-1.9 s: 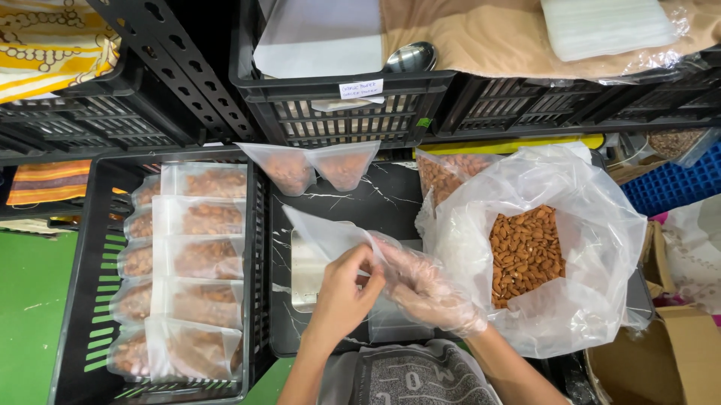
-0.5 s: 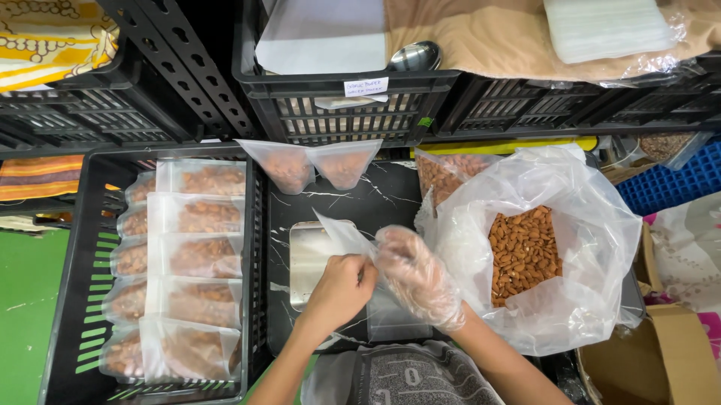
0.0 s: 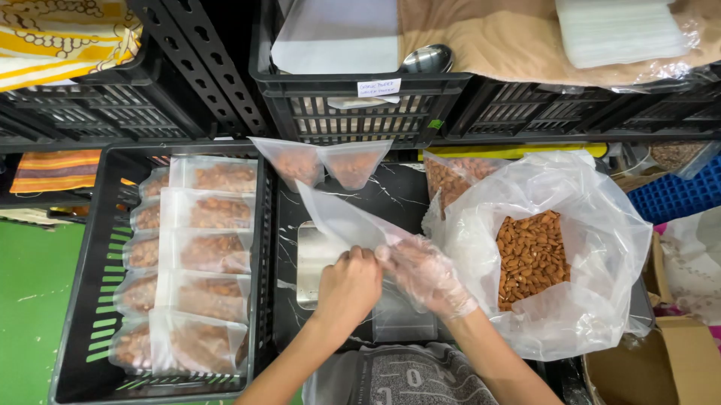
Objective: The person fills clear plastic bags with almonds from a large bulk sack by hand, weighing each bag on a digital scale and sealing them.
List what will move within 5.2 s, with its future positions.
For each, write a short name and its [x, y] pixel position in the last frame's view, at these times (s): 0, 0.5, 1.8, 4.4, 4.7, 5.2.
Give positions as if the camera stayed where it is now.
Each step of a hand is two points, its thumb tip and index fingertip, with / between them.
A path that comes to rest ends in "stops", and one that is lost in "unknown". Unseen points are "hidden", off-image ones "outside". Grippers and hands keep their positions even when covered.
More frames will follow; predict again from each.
clear plastic pouch: [349, 225] [378, 231] [421, 254] [456, 309] [453, 300] [464, 294]
left hand: [368, 265]/[362, 266] [398, 290]/[394, 292] [351, 245]/[348, 260] [476, 340]/[434, 271] [478, 332]/[433, 265] [489, 325]/[445, 259]
right hand: [389, 258]/[374, 235] [363, 204]/[348, 186] [458, 285]/[450, 260] [488, 236]/[501, 248] [480, 270]/[461, 253] [495, 224]/[494, 235]

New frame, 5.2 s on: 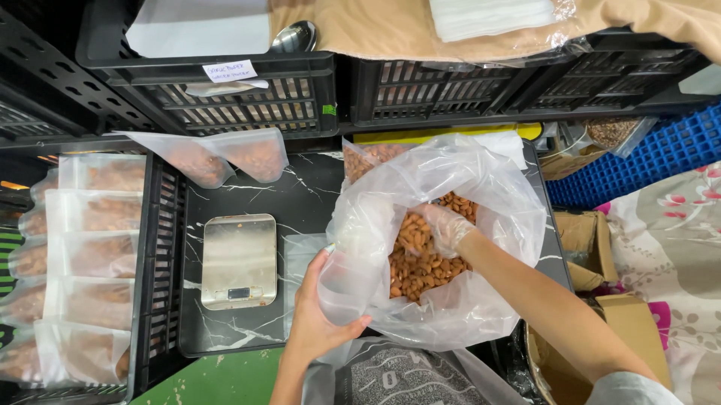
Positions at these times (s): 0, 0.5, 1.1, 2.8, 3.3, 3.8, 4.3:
clear plastic pouch: [345, 287] [418, 275] [446, 260] [353, 284] [302, 285] [312, 291] [335, 252]
left hand: [368, 318]/[328, 251] [440, 305]/[395, 236] [462, 290]/[423, 220] [370, 315]/[322, 221] [330, 315]/[278, 256] [336, 317]/[302, 254] [340, 291]/[321, 212]
right hand: [402, 211]/[405, 222] [448, 195]/[438, 210] [497, 176]/[472, 198] [440, 227]/[440, 214] [397, 236]/[418, 246] [391, 231]/[395, 235] [444, 215]/[434, 226]

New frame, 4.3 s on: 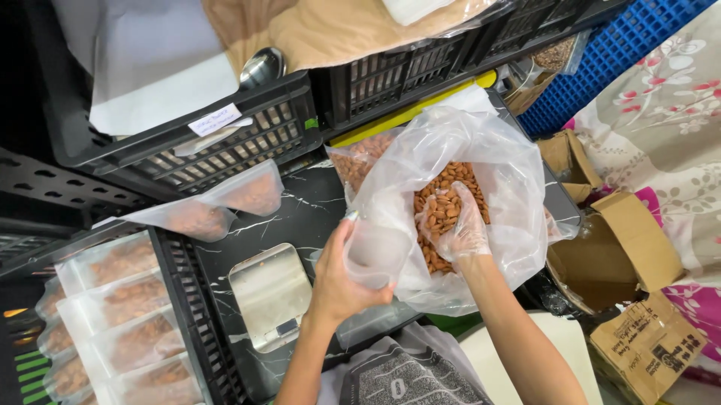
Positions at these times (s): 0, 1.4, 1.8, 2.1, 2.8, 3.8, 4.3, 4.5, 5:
clear plastic pouch: [376, 252] [440, 210] [436, 208] [432, 209] [353, 272] [345, 282] stops
large plastic sack of almonds: [451, 208] [451, 208] [451, 208] [451, 208] [451, 208] [451, 208] [454, 208] [452, 201] [485, 171]
left hand: [393, 285]/[349, 220] [448, 239]/[407, 173] [448, 241]/[405, 174] [445, 243]/[400, 176] [387, 285]/[330, 250] [361, 346]/[330, 323] [428, 285]/[411, 293] [426, 265]/[430, 286] [478, 241]/[480, 268]
right hand: [453, 183]/[447, 196] [488, 137]/[473, 172] [484, 139]/[473, 179] [452, 147]/[460, 181] [338, 238]/[342, 268] [424, 204]/[424, 206] [441, 221]/[432, 189] [510, 291]/[470, 253] [549, 210]/[538, 202]

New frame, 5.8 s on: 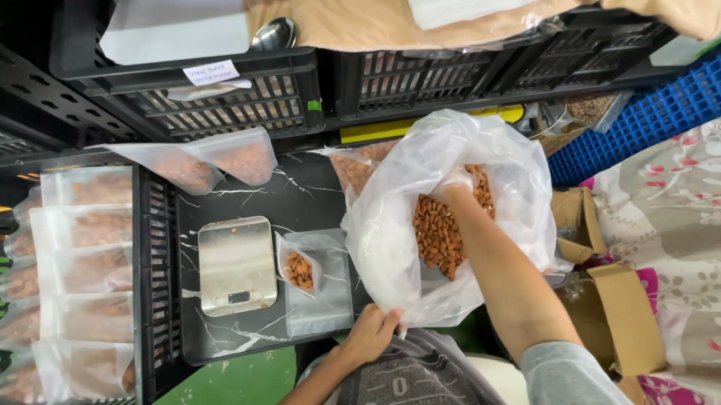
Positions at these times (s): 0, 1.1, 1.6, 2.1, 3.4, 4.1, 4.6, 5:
large plastic sack of almonds: [451, 219] [448, 226] [451, 218] [451, 218] [448, 218] [437, 212] [428, 219] [428, 215]
left hand: [401, 309]/[392, 336] [389, 315]/[370, 336] [374, 332]/[376, 348] [410, 278]/[403, 223] [309, 166]/[331, 125] [381, 177]/[407, 121] [351, 157]/[351, 117] [411, 283]/[406, 244]
right hand: [419, 189]/[435, 172] [473, 208]/[470, 213] [463, 205]/[460, 203] [467, 177]/[479, 162] [599, 267]/[601, 266] [493, 210]/[520, 185] [518, 217]/[538, 203] [424, 213]/[425, 145]

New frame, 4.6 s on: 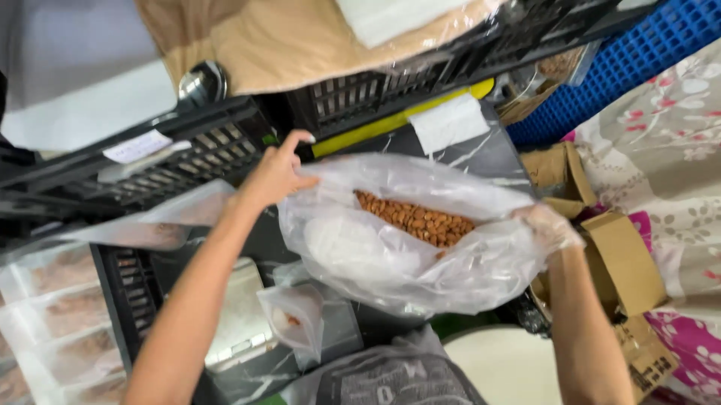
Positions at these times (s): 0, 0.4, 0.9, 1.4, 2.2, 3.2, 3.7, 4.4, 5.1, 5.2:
clear plastic pouch: [293, 318] [293, 318] [293, 318] [293, 318] [293, 318] [310, 310] [313, 317] [313, 313] [322, 321] [323, 320]
left hand: [321, 189]/[311, 146] [411, 308]/[398, 263] [385, 313]/[389, 318] [387, 255]/[397, 184] [292, 379]/[278, 266] [345, 333]/[292, 281] [347, 331]/[291, 294] [344, 329]/[292, 289] [350, 340]/[299, 292] [351, 342]/[301, 292]
right hand: [505, 207]/[522, 186] [410, 227]/[395, 159] [440, 123]/[439, 119] [422, 302]/[393, 223] [380, 229]/[382, 183] [446, 187]/[427, 186] [450, 200]/[432, 185] [439, 203]/[429, 197] [360, 245]/[348, 262] [354, 251]/[337, 271]

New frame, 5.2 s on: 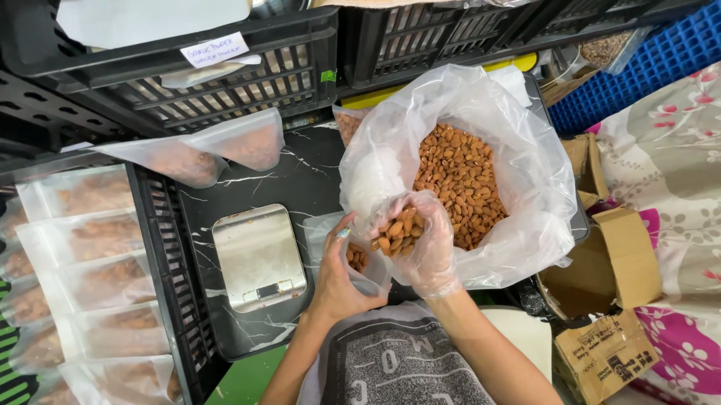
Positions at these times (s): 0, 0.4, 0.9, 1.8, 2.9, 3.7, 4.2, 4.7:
clear plastic pouch: [364, 262] [369, 264] [364, 263] [276, 266] [245, 267] stops
left hand: [391, 286]/[352, 228] [391, 290]/[352, 230] [391, 289]/[348, 231] [309, 275]/[230, 249] [265, 319]/[180, 293] [202, 344]/[137, 329] [224, 332]/[163, 314] [223, 327]/[165, 313]
right hand: [415, 190]/[393, 209] [413, 208]/[407, 237] [403, 212]/[384, 235] [503, 140]/[483, 147] [436, 136]/[436, 147] [434, 190]/[445, 204] [419, 192]/[422, 170] [414, 237]/[427, 236]

